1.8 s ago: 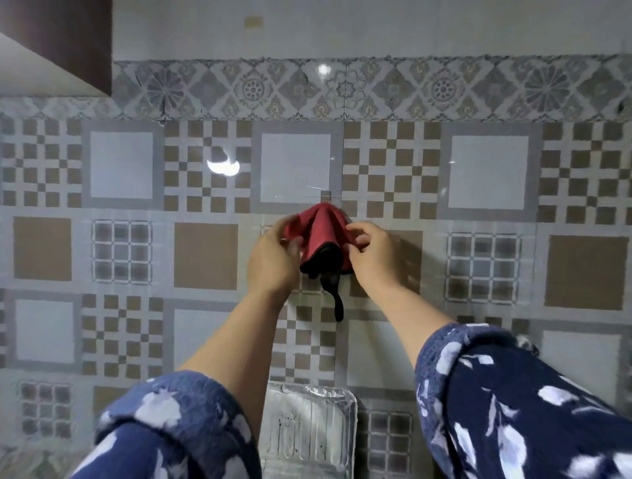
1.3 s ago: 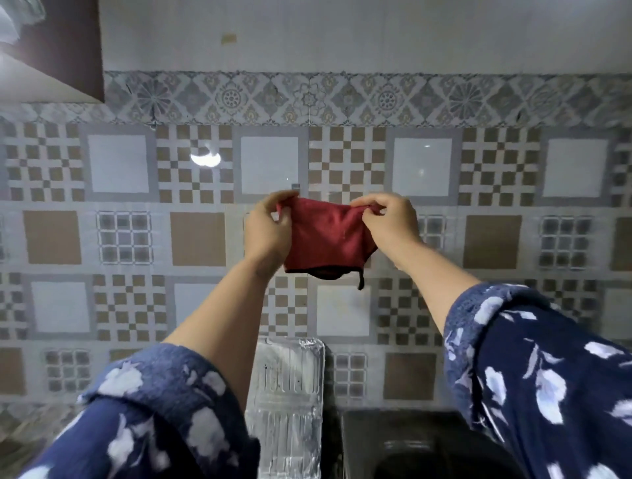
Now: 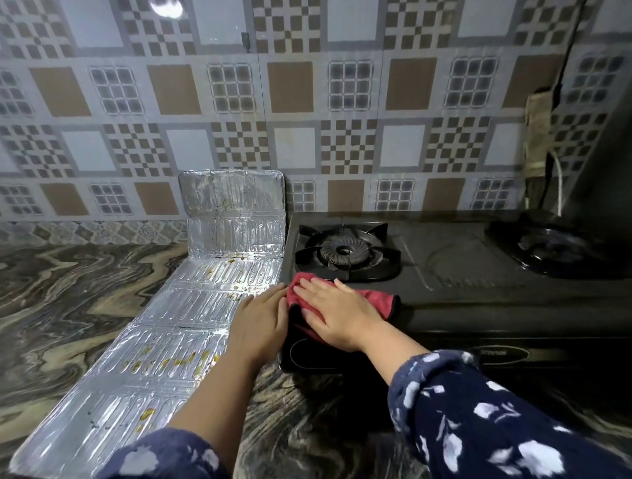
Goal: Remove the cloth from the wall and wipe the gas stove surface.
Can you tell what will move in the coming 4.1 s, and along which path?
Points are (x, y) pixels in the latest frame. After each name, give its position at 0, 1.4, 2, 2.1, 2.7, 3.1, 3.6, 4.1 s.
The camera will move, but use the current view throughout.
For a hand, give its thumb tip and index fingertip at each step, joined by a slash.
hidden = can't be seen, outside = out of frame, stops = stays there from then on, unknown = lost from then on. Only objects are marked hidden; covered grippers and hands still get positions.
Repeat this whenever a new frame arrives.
red cloth with black trim: (344, 300) (501, 288) (601, 297) (625, 298) outside (584, 305) (527, 292) (483, 256)
left hand: (286, 299)/(292, 284) (428, 277)/(433, 277) (534, 282)/(544, 277) (540, 280)/(549, 277) (546, 275)/(553, 272) (511, 280)/(517, 272) (456, 264)/(461, 254) (434, 234)/(438, 224)
right hand: (303, 309)/(295, 281) (459, 273)/(471, 257) (575, 294)/(589, 277) (595, 292)/(614, 278) (620, 282)/outside (536, 295)/(546, 276) (473, 289)/(478, 264) (444, 249)/(454, 234)

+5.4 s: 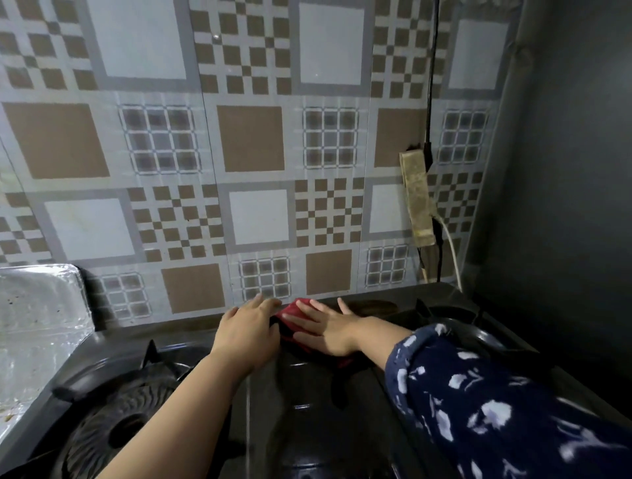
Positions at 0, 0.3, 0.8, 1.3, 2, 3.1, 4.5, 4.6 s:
red cloth with black trim: (308, 322) (313, 319) (328, 309) (334, 305) (386, 293) (295, 321) (260, 331) (250, 325)
left hand: (277, 320)/(281, 294) (276, 312)/(280, 286) (295, 312)/(297, 284) (301, 314)/(302, 284) (317, 309)/(319, 279) (256, 337)/(254, 310) (144, 370)/(155, 339) (146, 363)/(158, 339)
right hand: (294, 334)/(285, 311) (296, 318)/(294, 291) (329, 321)/(314, 291) (312, 324)/(340, 291) (384, 302)/(385, 279) (262, 334)/(274, 310) (230, 343)/(245, 314) (220, 336)/(230, 308)

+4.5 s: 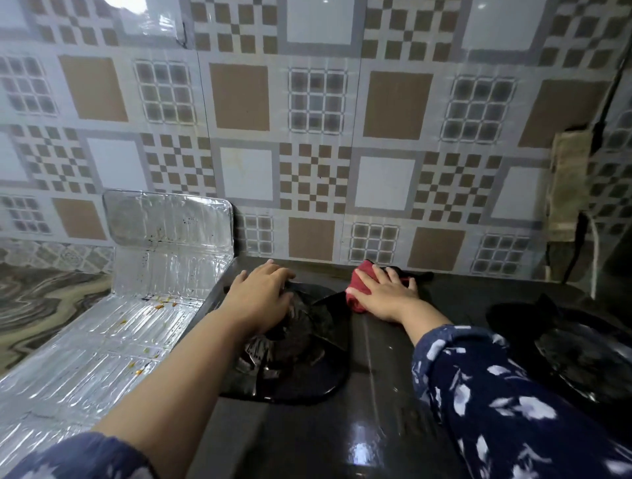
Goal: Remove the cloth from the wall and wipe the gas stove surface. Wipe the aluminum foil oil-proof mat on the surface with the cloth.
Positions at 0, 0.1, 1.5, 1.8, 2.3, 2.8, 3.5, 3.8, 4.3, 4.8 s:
red cloth with black trim: (371, 285) (361, 279) (284, 269) (347, 272) (377, 371) (315, 477) outside outside outside outside
aluminum foil oil-proof mat: (123, 331) (123, 331) (123, 331) (123, 331) (123, 331) (123, 331) (123, 331) (138, 341) (167, 340) (169, 338)
left hand: (291, 289)/(295, 269) (290, 285)/(296, 269) (243, 258)/(241, 242) (290, 277)/(287, 261) (310, 379)/(316, 352) outside/(230, 435) outside outside outside outside
right hand: (347, 288)/(357, 268) (337, 281)/(344, 261) (263, 269)/(252, 256) (329, 278)/(327, 261) (351, 382)/(357, 344) outside/(299, 423) outside outside outside outside

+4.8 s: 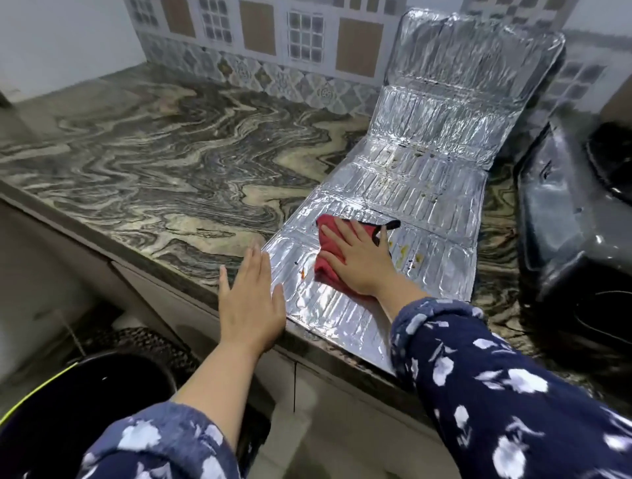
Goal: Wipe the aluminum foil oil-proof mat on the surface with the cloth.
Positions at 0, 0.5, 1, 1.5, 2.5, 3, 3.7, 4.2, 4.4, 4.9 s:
red cloth with black trim: (346, 253) (331, 266) (322, 269) (333, 252) (344, 252) (369, 259) (418, 255) (379, 259) (400, 253) (394, 273)
aluminum foil oil-proof mat: (410, 188) (408, 192) (412, 189) (412, 191) (408, 196) (399, 204) (394, 204) (393, 206) (393, 203) (394, 222)
left hand: (277, 282)/(262, 248) (276, 277)/(264, 247) (258, 260)/(255, 230) (256, 263)/(253, 231) (256, 264)/(255, 237) (312, 225)/(303, 202) (316, 228)/(302, 204) (312, 235)/(301, 210) (312, 234)/(301, 210) (308, 249)/(295, 211)
right hand: (322, 249)/(322, 222) (303, 269)/(316, 236) (312, 288)/(286, 277) (299, 250)/(311, 223) (308, 242)/(315, 214) (340, 263)/(342, 230) (394, 247)/(411, 223) (354, 254)/(371, 225) (377, 246)/(395, 222) (363, 269)/(379, 239)

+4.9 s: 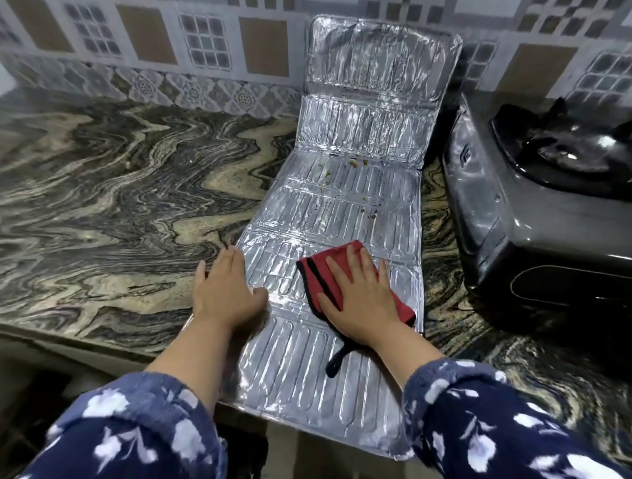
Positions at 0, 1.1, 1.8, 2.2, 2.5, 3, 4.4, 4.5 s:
red cloth with black trim: (351, 285) (330, 215) (348, 208) (378, 225) (377, 243) (378, 220) (322, 192) (322, 199)
aluminum foil oil-proof mat: (343, 217) (344, 212) (343, 211) (338, 216) (335, 222) (340, 223) (352, 198) (352, 205)
left hand: (260, 280)/(237, 241) (264, 241)/(256, 216) (287, 214)/(275, 192) (287, 223)/(277, 199) (284, 231)/(279, 208) (303, 199)/(284, 185) (301, 207)/(281, 188) (301, 217)/(279, 196)
right hand: (319, 291)/(330, 252) (309, 205)/(316, 184) (323, 203)/(325, 182) (352, 216)/(362, 194) (350, 237)/(360, 211) (355, 207)/(370, 184) (299, 187)/(304, 166) (299, 198)/(300, 175)

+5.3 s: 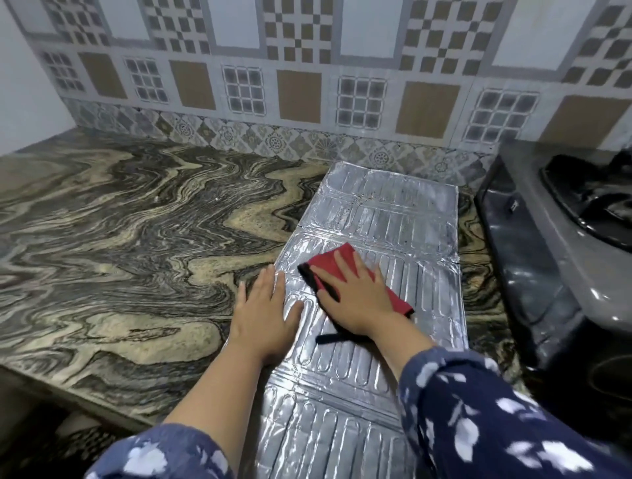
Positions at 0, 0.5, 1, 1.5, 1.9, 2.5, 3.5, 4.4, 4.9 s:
red cloth with black trim: (353, 286) (393, 280) (396, 300) (362, 252) (358, 218) (383, 232) (435, 214) (405, 260) (405, 275)
aluminum foil oil-proof mat: (354, 331) (351, 331) (360, 341) (364, 288) (362, 277) (373, 278) (368, 285) (367, 308) (339, 304)
left hand: (300, 299)/(280, 268) (304, 299)/(281, 266) (296, 291)/(284, 269) (308, 236)/(304, 218) (310, 234)/(305, 215) (330, 213)/(322, 196) (329, 211)/(320, 194) (330, 214)/(320, 199) (394, 255)/(393, 235)
right hand: (317, 287)/(312, 261) (360, 273)/(360, 249) (360, 301)/(351, 273) (333, 249)/(323, 229) (335, 207)/(335, 194) (356, 221)/(353, 205) (410, 200)/(429, 189) (374, 265)/(364, 240) (436, 271)/(427, 250)

